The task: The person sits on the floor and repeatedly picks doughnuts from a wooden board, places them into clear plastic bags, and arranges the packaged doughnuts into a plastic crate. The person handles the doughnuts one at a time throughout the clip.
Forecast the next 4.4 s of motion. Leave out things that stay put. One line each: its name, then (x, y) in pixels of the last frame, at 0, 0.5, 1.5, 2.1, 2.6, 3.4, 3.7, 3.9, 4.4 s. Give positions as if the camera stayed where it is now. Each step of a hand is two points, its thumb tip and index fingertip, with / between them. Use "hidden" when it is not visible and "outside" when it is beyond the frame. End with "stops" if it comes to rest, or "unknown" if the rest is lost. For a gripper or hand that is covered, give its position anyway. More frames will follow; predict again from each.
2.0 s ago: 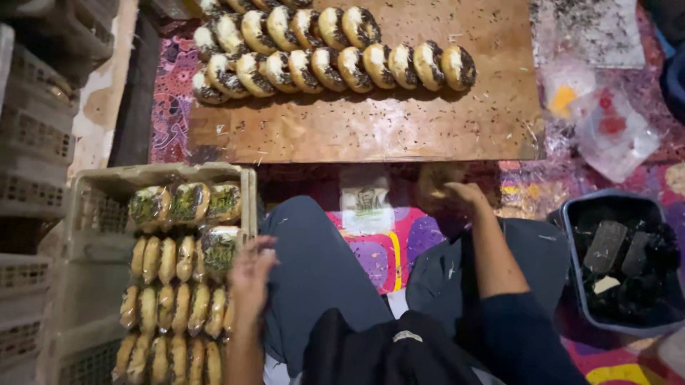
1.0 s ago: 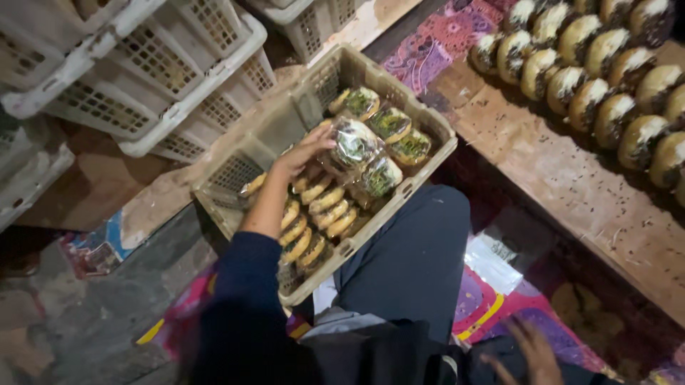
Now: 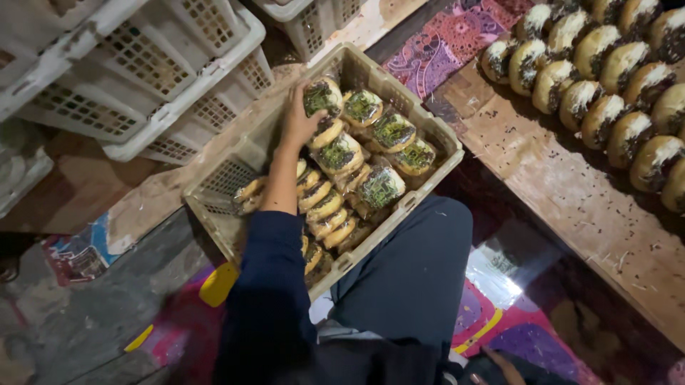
clear plastic bag with green print: hidden hidden hidden hidden hidden (522, 270) (458, 240) (473, 240) (517, 261)
doughnut in green-printed bag: (321, 98) (298, 124) (335, 128) stops
left hand: (325, 113)/(307, 84) (304, 134)/(275, 118) (374, 150)/(352, 126) (417, 129)/(399, 96) (508, 242)/(516, 227) (494, 257)/(495, 240) (472, 209)/(476, 218) (471, 213)/(487, 230) (506, 229)/(521, 241)
right hand: (465, 368)/(475, 335) (470, 373)/(481, 345) (477, 379)/(491, 354) outside/(487, 366) (484, 336)/(491, 324) (518, 274)/(527, 263) outside outside outside

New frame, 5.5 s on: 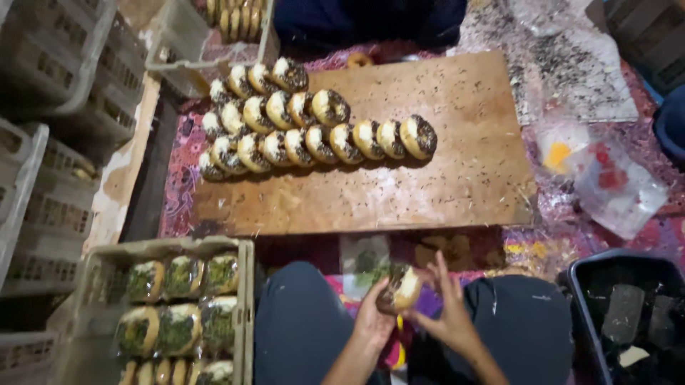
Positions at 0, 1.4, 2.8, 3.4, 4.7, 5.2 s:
doughnut with chocolate sprinkles and cheese: (399, 289) (391, 278) (390, 384) (339, 359) hidden hidden
clear plastic bag with green print: (381, 278) (389, 276) (394, 378) (341, 361) hidden hidden
clear plastic bag with green print: hidden hidden hidden hidden (363, 288) (369, 273)
left hand: (385, 278)/(395, 274) (393, 276)/(401, 279) (378, 371)/(386, 367) (305, 341)/(319, 330) (352, 288)/(341, 254) (361, 297)/(353, 261)
right hand: (406, 309)/(443, 251) (401, 293)/(440, 255) (437, 317)/(439, 302) (347, 327)/(338, 330) (343, 269)/(346, 258) (398, 264)/(394, 269)

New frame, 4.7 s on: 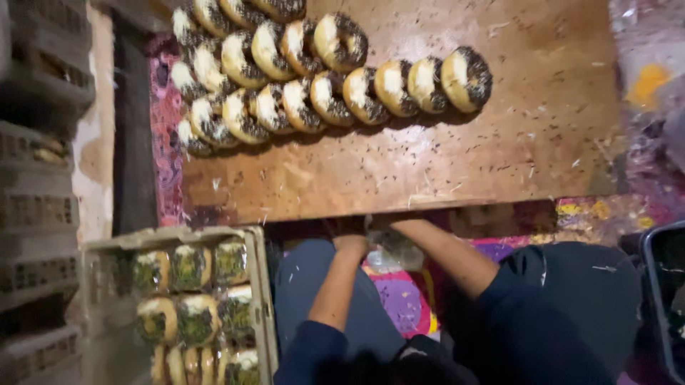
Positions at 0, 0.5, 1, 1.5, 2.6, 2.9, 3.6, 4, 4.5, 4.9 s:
doughnut with chocolate sprinkles and cheese: (466, 78) (466, 78) (466, 78) (466, 78) (479, 267) (475, 288) (442, 249) (421, 230) (420, 317) (446, 364)
clear plastic bag with green print: (391, 249) (402, 244) (347, 257) (310, 266) (378, 218) (391, 254) (437, 256) (421, 233) (421, 327) (449, 380)
left hand: (377, 249)/(364, 210) (394, 274)/(382, 230) (358, 251)/(330, 227) (305, 255)/(313, 238) (365, 217)/(385, 200) (377, 255)/(395, 238) (436, 263)/(442, 246) (422, 252)/(438, 241) (398, 299)/(411, 291) (439, 377)/(452, 364)
right hand: (367, 231)/(369, 216) (438, 234)/(432, 238) (440, 278)/(458, 232) (467, 124)/(527, 85) (469, 310)/(593, 261) (463, 332)/(593, 294) (466, 309)/(556, 252) (459, 292)/(530, 252) (457, 307)/(451, 285) (488, 295)/(486, 274)

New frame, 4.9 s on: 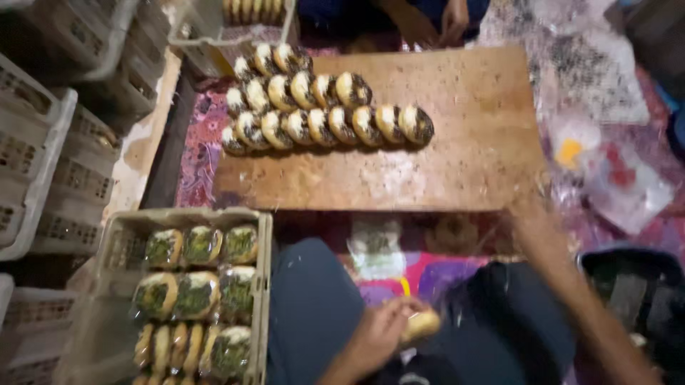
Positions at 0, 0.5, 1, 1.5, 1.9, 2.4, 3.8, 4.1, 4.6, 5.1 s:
doughnut with chocolate sprinkles and cheese: (418, 324) (388, 356) (320, 300) (398, 259) hidden hidden hidden hidden (454, 238) (454, 238)
doughnut with chocolate sprinkles and cheese: (415, 125) (415, 125) (415, 125) (415, 125) (415, 125) (415, 125) (430, 243) (404, 248) (448, 311) (429, 381)
clear plastic bag with green print: (418, 322) (390, 361) (321, 304) (398, 263) hidden hidden hidden hidden (454, 238) (454, 238)
clear plastic bag with green print: hidden hidden hidden (359, 262) (368, 267) (369, 244) (375, 230) (395, 243) (447, 302) (430, 381)
left hand: (410, 318)/(421, 312) (359, 323)/(381, 318) (300, 334)/(305, 336) (352, 283)/(351, 279) (368, 226)/(359, 222) (364, 249)/(346, 236) (362, 216)/(386, 208) (407, 248)/(405, 235) (419, 283)/(422, 272) (424, 376)/(438, 367)
right hand: (452, 265)/(451, 251) (393, 328)/(387, 319) (345, 310)/(348, 312) (412, 266)/(418, 250) (382, 258)/(390, 257) (393, 249)/(387, 241) (422, 267)/(480, 209) (412, 274)/(481, 214) (462, 276)/(460, 265) (511, 315)/(490, 244)

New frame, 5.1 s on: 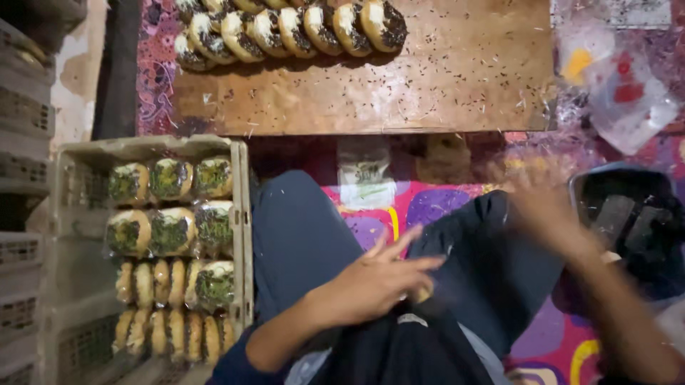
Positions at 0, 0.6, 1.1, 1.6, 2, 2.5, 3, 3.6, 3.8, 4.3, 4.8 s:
doughnut with chocolate sprinkles and cheese: (420, 289) (325, 201) (371, 191) hidden hidden hidden hidden hidden hidden hidden (424, 164)
doughnut with chocolate sprinkles and cheese: (383, 25) (383, 25) (383, 25) (383, 25) (383, 25) (383, 25) (442, 58) (418, 159) (416, 164) (382, 161) (417, 239)
clear plastic bag with green print: (420, 289) (327, 204) (367, 197) hidden hidden hidden hidden hidden hidden hidden (424, 164)
clear plastic bag with green print: hidden hidden hidden (366, 181) (369, 174) (300, 172) (302, 194) (380, 155) (391, 155) (382, 163) (419, 239)
left hand: (413, 284)/(428, 276) (295, 224)/(295, 224) (337, 219)/(330, 199) (361, 177)/(350, 136) (362, 174)/(351, 133) (299, 153)/(319, 143) (280, 159)/(294, 154) (347, 129)/(367, 114) (384, 137)/(365, 124) (390, 155)/(394, 147) (409, 216)/(417, 220)
right hand: (500, 229)/(489, 158) (351, 211)/(346, 209) (384, 184)/(388, 182) (358, 149)/(359, 138) (357, 138)/(359, 130) (379, 83)/(389, 65) (448, 82)/(507, 30) (410, 183)/(487, 121) (408, 182)/(490, 115) (424, 169)/(466, 123) (434, 230)/(420, 206)

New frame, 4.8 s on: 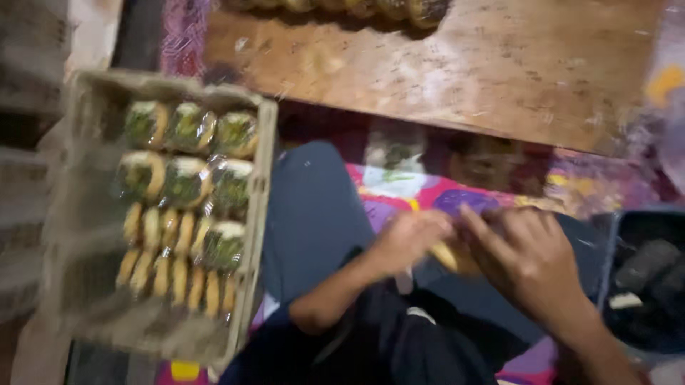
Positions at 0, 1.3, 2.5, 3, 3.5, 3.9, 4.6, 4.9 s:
doughnut with chocolate sprinkles and cheese: (484, 163) (484, 163) (497, 172) (488, 164) (310, 240) (136, 217) (157, 219) (148, 222)
doughnut with chocolate sprinkles and cheese: (455, 255) (343, 211) (220, 290) (225, 283) stops
clear plastic bag with green print: (484, 163) (484, 163) (497, 172) (488, 164) (310, 240) (136, 217) (157, 219) (148, 222)
clear plastic bag with green print: (455, 251) (347, 213) (220, 290) (225, 283) stops
left hand: (456, 232)/(463, 237) (316, 226)/(317, 231) (214, 272)/(199, 259) (403, 213)/(410, 207) (310, 277)/(294, 219) (150, 260)/(128, 262) (124, 212)/(94, 197) (168, 205)/(118, 194)
right hand: (481, 255)/(473, 225) (367, 217)/(372, 220) (505, 143)/(518, 147) (496, 160)/(498, 159) (330, 288)/(316, 250) (132, 214)/(133, 195) (151, 210)/(144, 191) (186, 216)/(164, 196)

